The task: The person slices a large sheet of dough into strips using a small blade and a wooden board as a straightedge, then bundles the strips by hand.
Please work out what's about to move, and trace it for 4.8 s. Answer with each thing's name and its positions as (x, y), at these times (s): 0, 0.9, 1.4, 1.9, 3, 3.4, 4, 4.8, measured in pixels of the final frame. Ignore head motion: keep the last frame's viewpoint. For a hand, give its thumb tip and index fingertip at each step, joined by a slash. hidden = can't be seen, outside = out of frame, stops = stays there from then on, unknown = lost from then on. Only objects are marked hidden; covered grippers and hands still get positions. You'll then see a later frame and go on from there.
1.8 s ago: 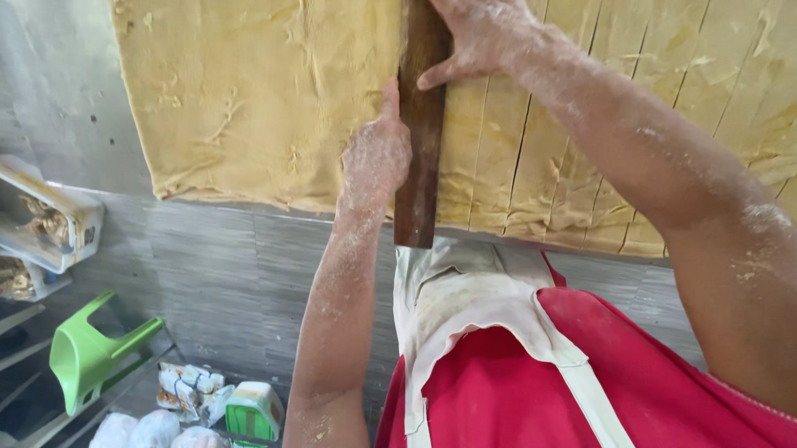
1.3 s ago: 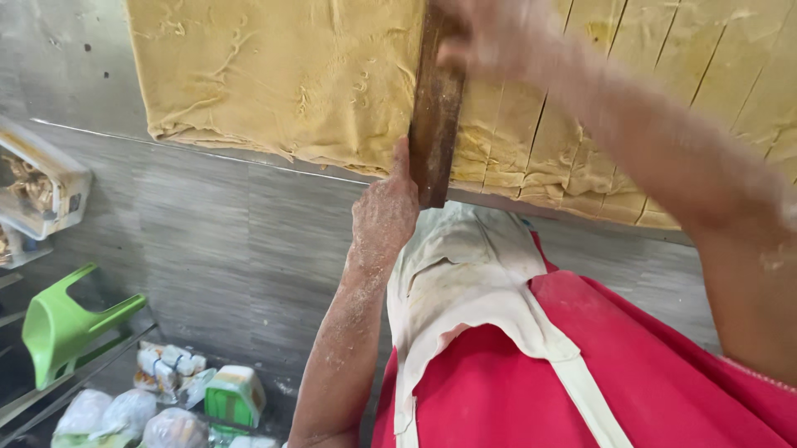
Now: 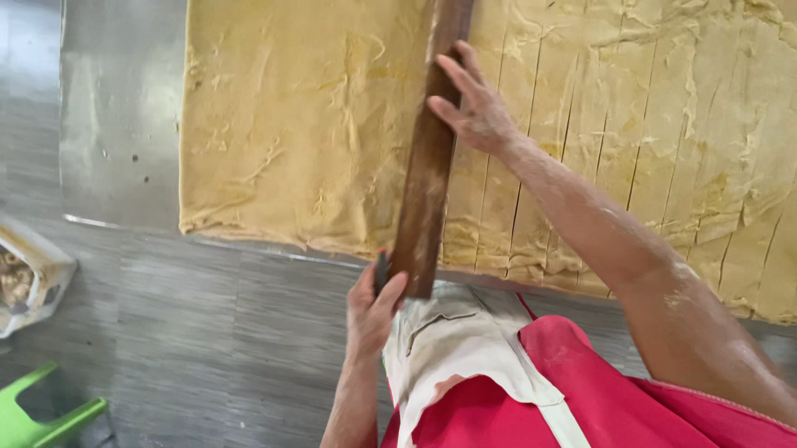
long dark wooden board: (432, 143) (408, 136) (410, 165) (423, 165) (436, 110) (431, 125) (439, 141) (448, 160)
small knife with black and red handle: (381, 261) (363, 232) (363, 230) (342, 160) (399, 74) (417, 47) (408, 188) (404, 217)
left hand: (402, 275)/(398, 258) (379, 269)/(379, 260) (382, 267)/(376, 261) (356, 212)/(347, 196) unknown
right hand: (433, 105)/(440, 61) (401, 105)/(407, 51) unknown

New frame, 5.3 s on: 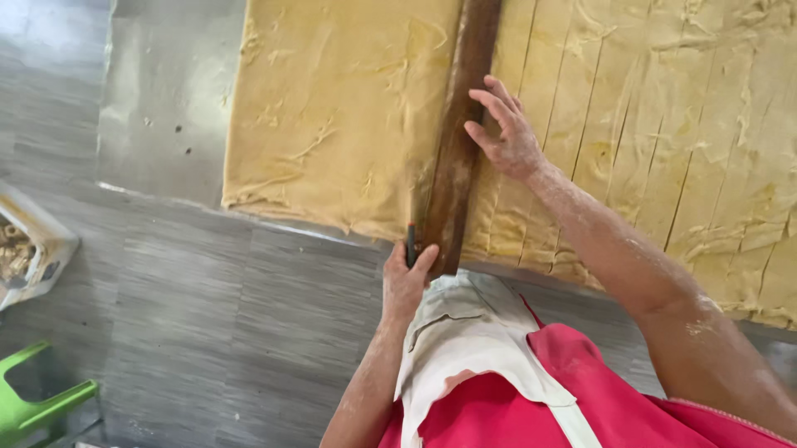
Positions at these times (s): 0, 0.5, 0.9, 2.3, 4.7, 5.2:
long dark wooden board: (461, 131) (421, 113) (421, 120) hidden (442, 164) (453, 166)
small knife with black and red handle: (411, 224) (362, 204) (373, 207) (363, 204) (415, 198) (421, 199)
left hand: (432, 249)/(427, 249) (378, 248)/(379, 236) (388, 243)/(388, 236) (371, 229)/(369, 226) (411, 244)/(403, 199) (417, 271)/(408, 225)
right hand: (468, 127)/(474, 92) (413, 85)/(429, 32) (414, 87)/(431, 33) unknown

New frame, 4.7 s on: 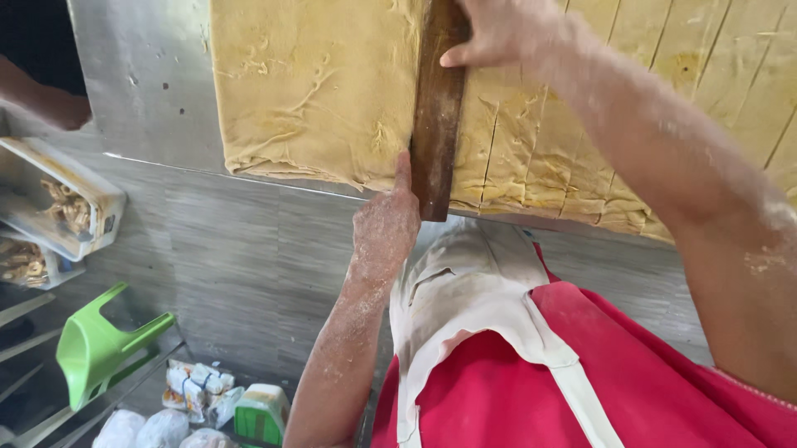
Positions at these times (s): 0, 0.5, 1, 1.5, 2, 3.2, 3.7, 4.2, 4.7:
long dark wooden board: (438, 100) (453, 100) (492, 53) (432, 41) (414, 40) (419, 77) (441, 52) (443, 15) (443, 8)
small knife with black and red handle: (410, 147) (416, 147) (423, 148) (371, 174) (370, 167) (375, 173) (368, 9) hidden hidden
left hand: (411, 201)/(395, 150) (420, 231)/(404, 180) (426, 194)/(426, 192) (392, 224)/(393, 205) (389, 213)/(389, 204) (392, 207)/(383, 202) (368, 81)/(354, 49) outside outside
right hand: (443, 78)/(447, 6) (442, 125)/(426, 93) (493, 58)/(495, 13) outside outside unknown

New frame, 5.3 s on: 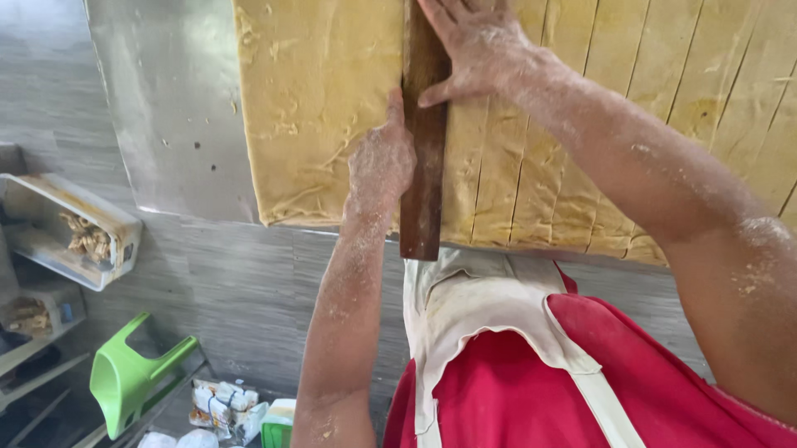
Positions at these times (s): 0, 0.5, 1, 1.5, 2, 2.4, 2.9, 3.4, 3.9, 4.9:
long dark wooden board: (426, 122) (424, 103) (442, 123) (447, 87) (397, 84) (400, 86) (394, 90) (396, 111) (407, 92) (423, 56)
small knife with black and red handle: (402, 82) (407, 163) (411, 235) (392, 202) (349, 212) (359, 204) (352, 203) (354, 200) (342, 187) outside
left hand: (404, 135)/(388, 87) (410, 202)/(387, 158) (408, 289)/(390, 247) (419, 235)/(420, 229) (378, 251)/(381, 236) (382, 244)/(385, 239) (374, 244)/(368, 236) (375, 238)/(368, 235) (355, 218)/(344, 201) outside
right hand: (424, 113)/outside (419, 167)/(396, 121) (436, 150)/(418, 108) (466, 95)/(465, 49) (385, 54)/outside (384, 61)/outside (379, 59)/outside (389, 67)/outside (409, 111)/outside (419, 121)/(417, 6)

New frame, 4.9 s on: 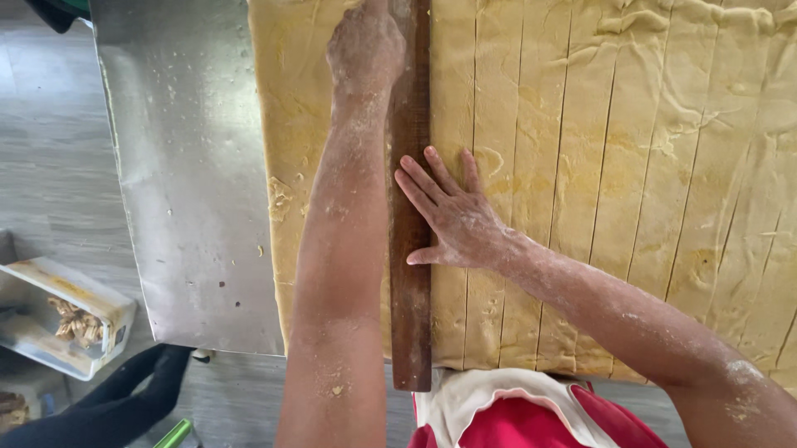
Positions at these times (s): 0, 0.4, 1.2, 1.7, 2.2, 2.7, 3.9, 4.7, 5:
long dark wooden board: (410, 212) (407, 213) (401, 255) (416, 273) (433, 253) (421, 223) (391, 240) (390, 253) (394, 250)
small knife with black and red handle: (365, 152) (376, 84) (378, 279) (394, 300) (373, 384) (394, 320) (363, 338) stops
left hand: (382, 24)/(375, 8) (383, 131)/(364, 89) (383, 324)/(365, 282) (398, 350)/(381, 307) (390, 419)/(368, 396) (420, 354)/(414, 349) (380, 380)/(381, 371) (381, 384)/(374, 372) (385, 379)/(377, 368)
right hand: (409, 266)/(403, 171) (409, 256)/(398, 160) (402, 237)/(413, 168) (407, 296)/(393, 267) (417, 278)/(408, 246) (451, 234)/(451, 194) (375, 221)/(377, 154) stops

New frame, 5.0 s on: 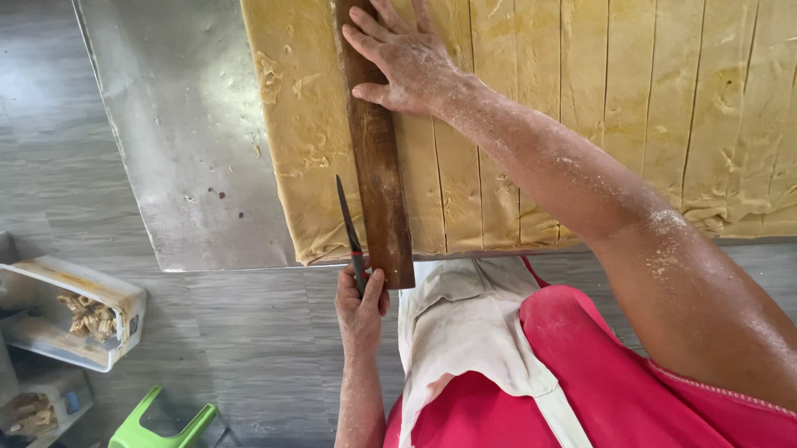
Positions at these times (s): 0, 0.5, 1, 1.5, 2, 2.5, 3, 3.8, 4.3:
long dark wooden board: (374, 132) (379, 143) (379, 97) (381, 80) (381, 76) (379, 105) (383, 136) (396, 110) (392, 80)
small knife with black and red handle: (351, 236) (358, 257) (321, 11) outside outside (346, 50) (360, 151) (380, 223) (351, 227)
left hand: (378, 273)/(370, 266) (371, 276)/(348, 259) (330, 71)/(309, 39) outside outside (358, 105)/(333, 56) (370, 202)/(348, 159) (387, 282)/(366, 236) (380, 250)/(382, 242)
right hand: (355, 96)/(348, 27) (375, 131)/(356, 32) (384, 150)/(371, 41) (385, 144)/(372, 43) (388, 133)/(373, 32) (381, 137)/(363, 32) (381, 121)/(358, 12) (388, 165)/(369, 132) (401, 122)/(401, 65)

